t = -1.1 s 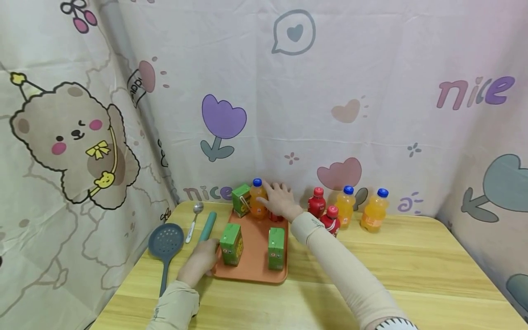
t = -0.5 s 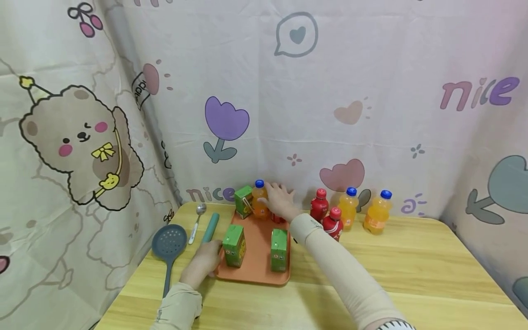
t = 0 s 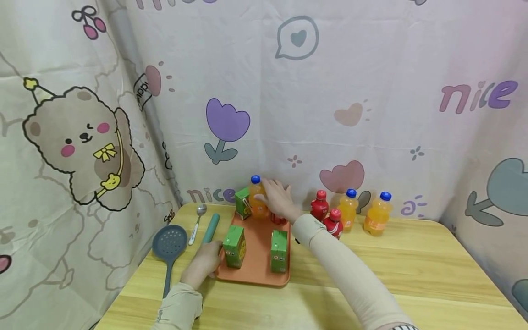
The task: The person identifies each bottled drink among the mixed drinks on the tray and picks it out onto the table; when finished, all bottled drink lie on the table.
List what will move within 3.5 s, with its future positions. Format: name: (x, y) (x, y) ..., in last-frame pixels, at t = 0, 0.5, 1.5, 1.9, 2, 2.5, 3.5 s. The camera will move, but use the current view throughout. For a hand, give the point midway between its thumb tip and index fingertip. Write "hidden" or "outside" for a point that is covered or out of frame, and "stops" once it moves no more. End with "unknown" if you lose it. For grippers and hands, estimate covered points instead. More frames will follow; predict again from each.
orange soda bottle with blue cap: (257, 198) (259, 184) (311, 191) (349, 197) (357, 200) (373, 221) hidden
right hand: (251, 186) (252, 171) (310, 173) (349, 183) (358, 185) (372, 208) unknown

